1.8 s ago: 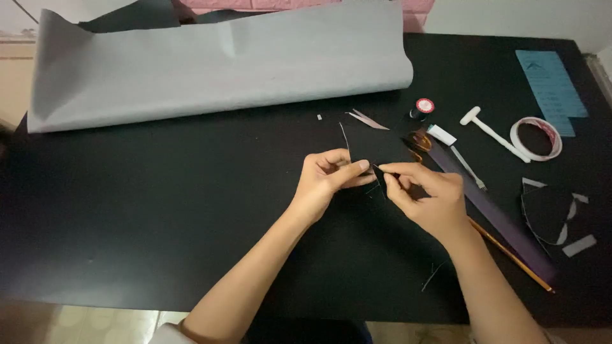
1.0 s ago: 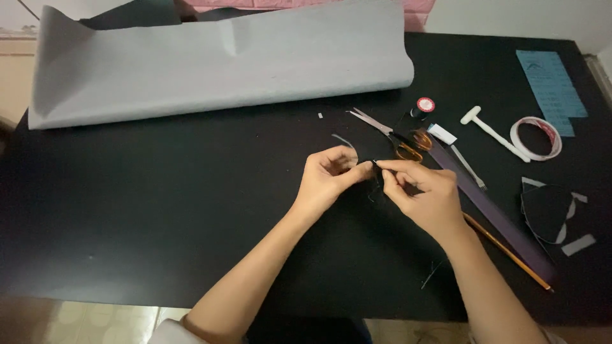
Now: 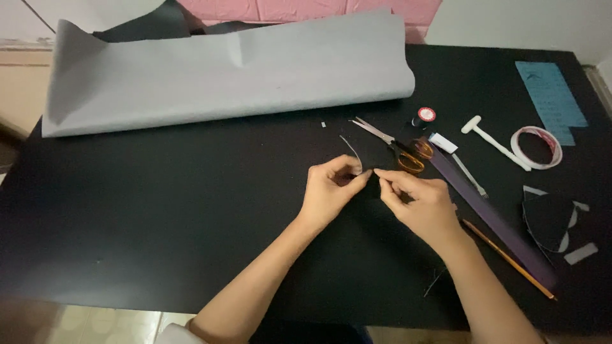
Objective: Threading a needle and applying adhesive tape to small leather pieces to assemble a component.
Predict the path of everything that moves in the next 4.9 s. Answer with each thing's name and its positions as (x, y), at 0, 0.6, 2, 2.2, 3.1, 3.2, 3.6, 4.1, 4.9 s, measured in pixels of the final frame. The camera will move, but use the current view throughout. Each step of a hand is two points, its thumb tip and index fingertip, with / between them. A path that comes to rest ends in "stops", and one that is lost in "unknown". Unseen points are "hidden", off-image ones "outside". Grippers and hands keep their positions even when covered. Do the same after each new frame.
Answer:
black leather piece with straps: (371, 161) (358, 158) (367, 150) (354, 144) (322, 135) (310, 136) (355, 159) (385, 170) (386, 168)
left hand: (371, 178)/(365, 172) (364, 178)/(370, 174) (367, 172)/(373, 166) (361, 162)/(363, 155) (325, 142)/(317, 139) (310, 135)/(304, 133) (342, 144)/(342, 148) (372, 175)/(364, 178) (333, 176)/(334, 174)
right hand: (382, 179)/(375, 172) (383, 178)/(375, 181) (380, 173)/(374, 174) (384, 171)/(382, 172) (384, 187)/(380, 164) (387, 194)/(380, 181) (374, 179)/(367, 170) (384, 186)/(383, 176) (372, 174)/(380, 171)

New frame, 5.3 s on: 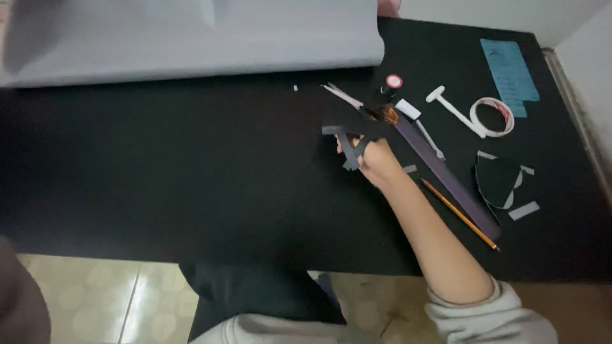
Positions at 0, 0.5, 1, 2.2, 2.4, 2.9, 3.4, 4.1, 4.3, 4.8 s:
black leather piece with straps: (351, 129) (352, 124) (353, 128) (346, 137) (347, 139) (345, 134) (345, 132) (335, 128) stops
left hand: (272, 158)/(274, 157) (270, 165)/(273, 165) (327, 104)/(327, 109) (317, 135)/(319, 135) (318, 138)/(320, 136) (319, 142)/(319, 137) (319, 142)/(319, 140) (319, 134)/(318, 136) (319, 136)/(319, 137) (321, 140)/(323, 140)
right hand: (333, 135)/(344, 142) (340, 132)/(345, 134) (340, 139)/(347, 141) (338, 156)/(343, 147) (346, 163)/(351, 155) (343, 157)/(353, 148) (338, 150)/(355, 139) (339, 153)/(349, 143) (339, 153)/(344, 154) (338, 148)/(334, 153)

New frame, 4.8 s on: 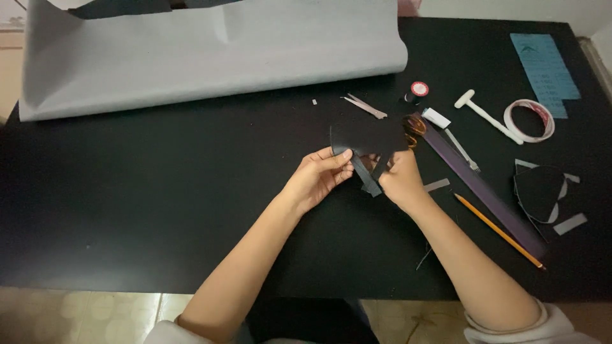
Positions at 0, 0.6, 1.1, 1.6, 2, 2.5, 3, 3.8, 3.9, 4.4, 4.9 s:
black leather piece with straps: (366, 138) (360, 135) (358, 125) (340, 114) (341, 119) (327, 107) (337, 109) (333, 114) (330, 120) (309, 108) (296, 107)
threaded sewing needle: hidden hidden hidden hidden hidden (378, 144) (377, 149) (375, 157) (370, 163) (369, 167) (368, 172)
left hand: (351, 154)/(352, 154) (341, 144)/(342, 141) (345, 146)/(348, 142) (329, 134)/(332, 130) (330, 134)/(334, 130) (322, 128)/(325, 121) (323, 126)/(326, 121) (320, 125)/(320, 122) (325, 128)/(323, 125) (320, 127)/(315, 126) (307, 121)/(303, 128)
right hand: (368, 161)/(364, 167) (383, 153)/(383, 150) (395, 128)/(395, 136) (397, 125)/(392, 130) (381, 142)/(373, 150) (382, 143)/(384, 139) (401, 127)/(404, 135) (375, 146)/(375, 150) (368, 152)/(372, 154) (381, 142)/(378, 146) (361, 169)/(357, 177)

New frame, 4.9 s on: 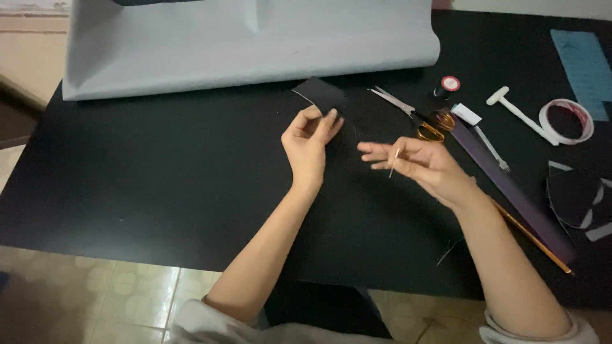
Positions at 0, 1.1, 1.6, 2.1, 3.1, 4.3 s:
black leather piece with straps: (323, 97) (343, 113) (339, 108) (350, 113) (362, 137) (368, 131)
left hand: (333, 112)/(328, 118) (335, 114)/(327, 126) (330, 113)/(327, 122) (338, 116)/(336, 119) (365, 147)/(360, 145) (371, 138)/(371, 136)
right hand: (387, 160)/(382, 168) (546, 106)/(556, 115) (598, 112)/(600, 124) (565, 94)/(563, 95) (377, 152)/(372, 150) (384, 144)/(384, 144)

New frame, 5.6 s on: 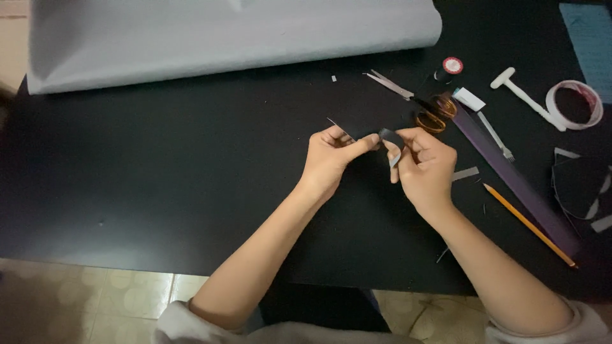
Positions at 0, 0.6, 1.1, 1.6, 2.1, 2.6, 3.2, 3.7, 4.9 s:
black leather piece with straps: (368, 121) (369, 118) (368, 118) (370, 115) (375, 109) (380, 112) (384, 111) (381, 102) (363, 116)
left hand: (375, 143)/(368, 132) (377, 144)/(371, 133) (379, 143)/(373, 128) (371, 148)/(364, 135) (386, 144)/(382, 128) (388, 147)/(387, 129) (387, 147)/(384, 134) (377, 139)/(374, 128) (374, 145)/(366, 138)

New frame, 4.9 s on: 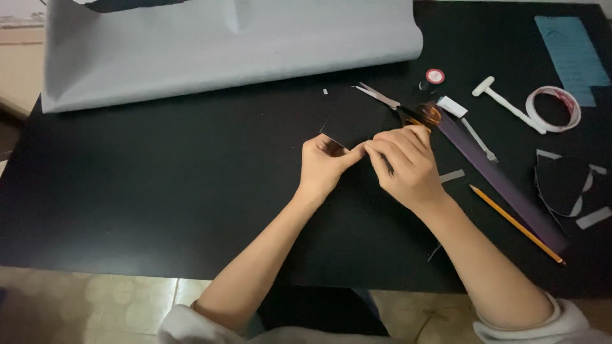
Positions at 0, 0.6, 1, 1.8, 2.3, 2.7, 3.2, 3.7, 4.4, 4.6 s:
black leather piece with straps: (351, 122) (324, 102) (258, 89) (328, 102) (354, 113) (359, 110) (361, 109) (357, 110) (386, 143) (386, 143)
threaded sewing needle: hidden (391, 145) hidden hidden (379, 138) (375, 139) (375, 140) (374, 140) hidden hidden
left hand: (363, 149)/(355, 143) (338, 128)/(331, 127) (282, 106)/(277, 102) (338, 124)/(332, 121) (370, 144)/(360, 131) (371, 143)/(364, 131) (370, 145)/(364, 131) (365, 149)/(359, 139) (360, 153)/(368, 144) (369, 155)/(369, 145)
right hand: (366, 141)/(366, 146) (395, 131)/(394, 139) (466, 97)/(464, 111) (520, 92)/(511, 94) (384, 142)/(381, 138) (382, 142)/(379, 136) (382, 142)/(379, 133) (381, 140)/(374, 138) (380, 147)/(381, 159) (382, 147)/(380, 160)

